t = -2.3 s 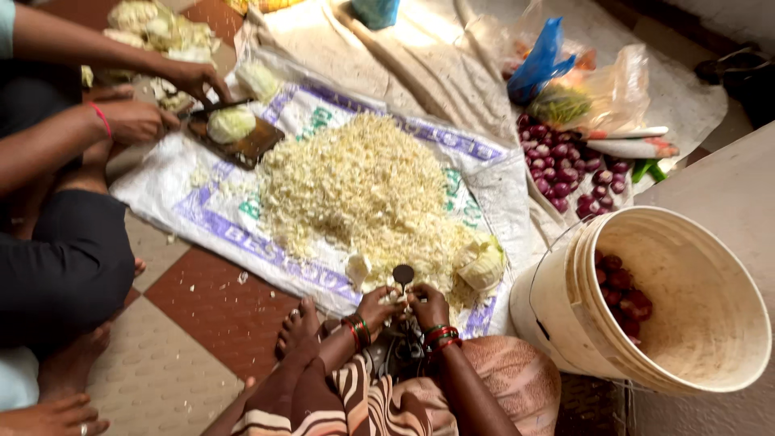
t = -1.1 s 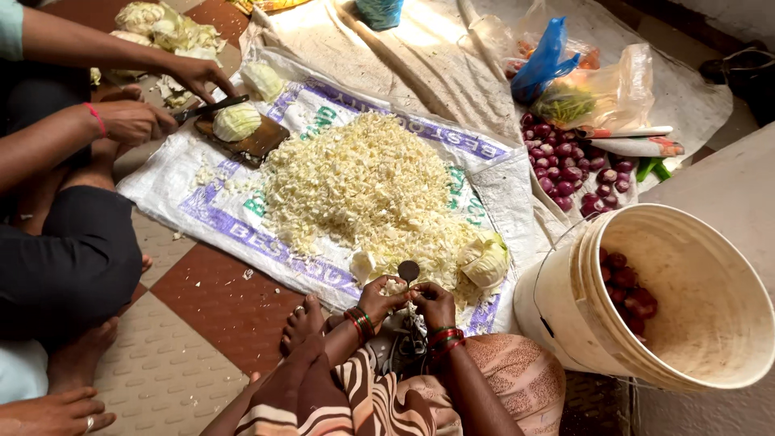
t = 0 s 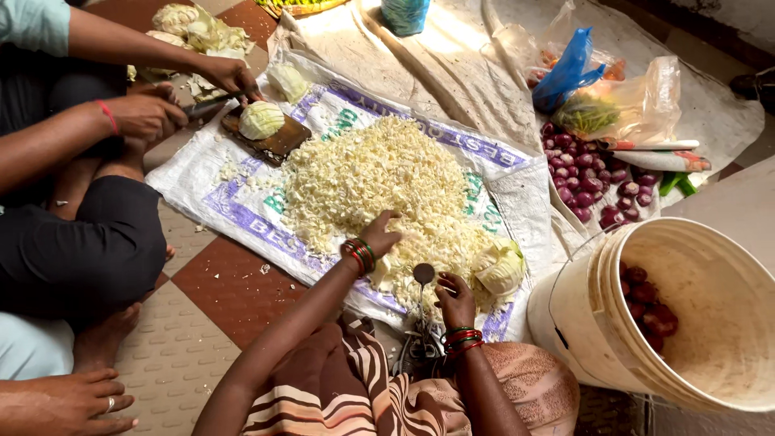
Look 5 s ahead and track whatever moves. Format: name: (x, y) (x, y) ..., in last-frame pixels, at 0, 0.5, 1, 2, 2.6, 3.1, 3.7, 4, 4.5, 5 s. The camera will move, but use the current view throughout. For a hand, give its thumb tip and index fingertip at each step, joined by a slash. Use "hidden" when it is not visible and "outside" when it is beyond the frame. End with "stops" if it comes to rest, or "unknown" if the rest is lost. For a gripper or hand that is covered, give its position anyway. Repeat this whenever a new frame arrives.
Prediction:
pale cabbage leaf: (381, 271) (383, 263) (426, 308) (418, 305) (421, 286) (426, 296) (423, 293) (421, 301) (417, 290) (430, 307)
left hand: (399, 247)/(397, 226) (379, 261)/(378, 255) (408, 308)/(413, 288) (418, 291)/(411, 282) (405, 284)/(403, 270) (423, 307)/(418, 291) (421, 298)/(416, 290) (421, 299)/(417, 291) (402, 275)/(400, 271) (421, 306)/(419, 300)
right hand: (436, 285)/(441, 270) (438, 288)/(441, 276) (433, 311)/(432, 303) (424, 292)/(427, 288) (449, 276)/(460, 272) (433, 306)/(436, 285) (426, 298)/(430, 285) (422, 296)/(426, 289) (430, 273)/(437, 274) (435, 299)/(436, 293)

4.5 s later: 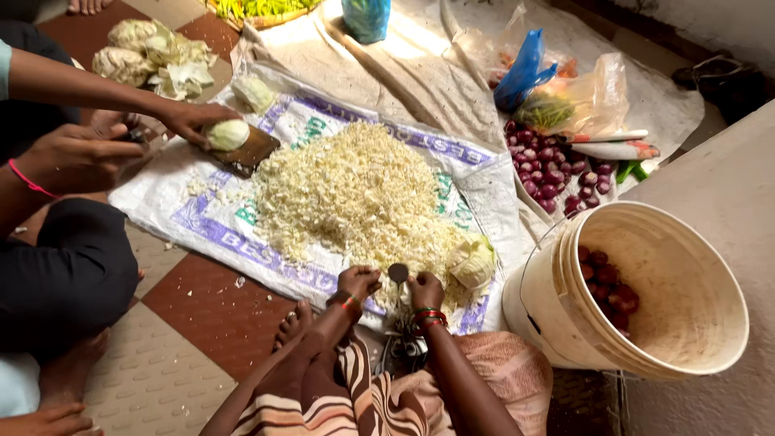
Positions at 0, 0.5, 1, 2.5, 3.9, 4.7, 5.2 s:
pale cabbage leaf: (395, 291) (409, 307) (402, 307) (401, 301) (404, 300) stops
left hand: (380, 278)/(378, 275) (401, 307)/(398, 301) (401, 311)/(393, 297) (404, 298)/(400, 292) stops
right hand: (407, 274)/(415, 274) (414, 299)/(415, 293) (405, 310)/(405, 296) (402, 300)/(405, 292) (402, 301)/(404, 291) (404, 300)/(405, 286) (408, 296)/(406, 288)

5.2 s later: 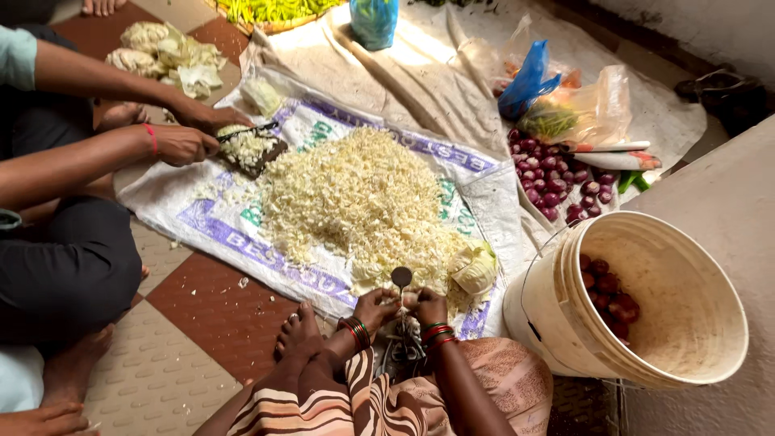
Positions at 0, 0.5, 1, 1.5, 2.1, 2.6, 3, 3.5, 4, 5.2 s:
pale cabbage leaf: (403, 299) (401, 299) (399, 300) (401, 300) (396, 299) (397, 300) (397, 299) (401, 297) (399, 298) (387, 299)

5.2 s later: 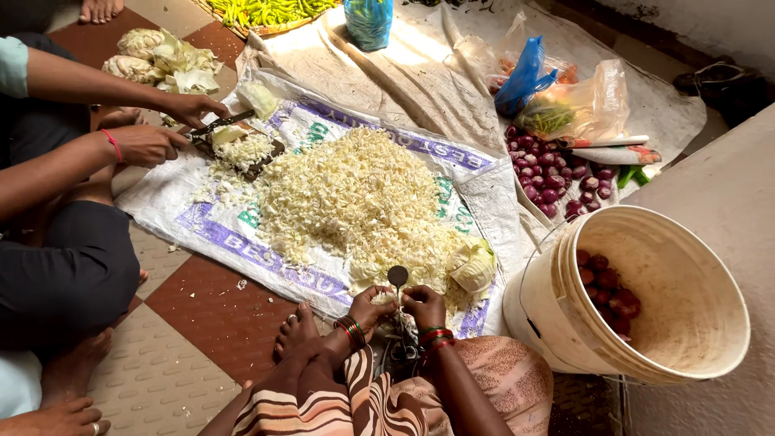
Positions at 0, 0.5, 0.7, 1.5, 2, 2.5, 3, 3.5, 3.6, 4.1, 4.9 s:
pale cabbage strip: hidden hidden hidden hidden (398, 309) (402, 305) (401, 306) (405, 294) (406, 305) stops
left hand: (397, 299)/(394, 287) (405, 302)/(397, 287) (403, 300)/(401, 284) (372, 263)/(369, 249) (393, 309)/(388, 300) (404, 306)/(401, 299) (404, 297)/(403, 295) (394, 297)/(396, 294) (400, 305)/(401, 298) (403, 313)/(398, 301) (399, 299)/(400, 295)
right hand: (403, 295)/(404, 290) (406, 299)/(406, 295) (406, 295)/(406, 292) (412, 286)/(415, 276) (409, 308)/(410, 302) (404, 306)/(406, 305) (405, 301)/(408, 308) (419, 285)/(424, 282) (416, 296)/(420, 292) (413, 311)/(413, 306) (405, 303)/(405, 296)

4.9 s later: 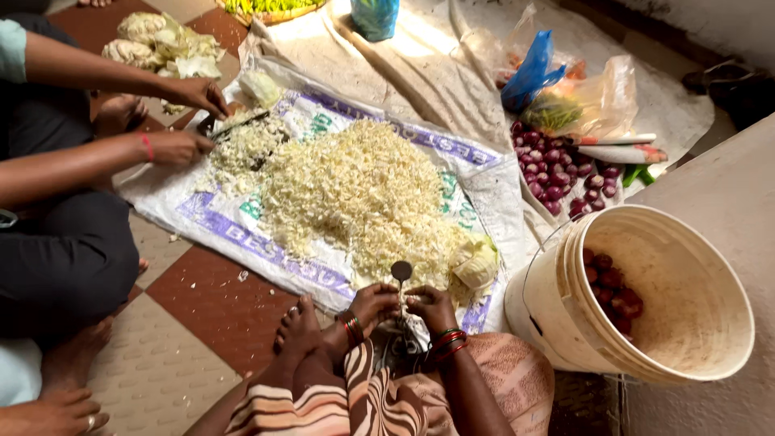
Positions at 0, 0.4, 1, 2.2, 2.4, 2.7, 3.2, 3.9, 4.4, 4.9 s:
white cabbage leaf chunk: hidden hidden hidden hidden hidden hidden hidden hidden (360, 269) (398, 297)
left hand: (399, 293)/(400, 289) (396, 296)/(397, 286) (399, 299)/(399, 289) (405, 292)/(402, 283) (401, 293)/(400, 286) (406, 292)/(401, 284) (409, 296)/(408, 289) (392, 265)/(394, 237) (364, 265)/(360, 263) (398, 303)/(398, 296)
right hand: (405, 296)/(405, 290) (407, 298)/(408, 292) (406, 299)/(406, 294) (408, 296)/(410, 291) (406, 297)/(408, 290) (407, 297)/(411, 290) (413, 300)/(411, 293) (421, 279)/(426, 262) (422, 283)/(424, 271) (406, 303)/(408, 293)

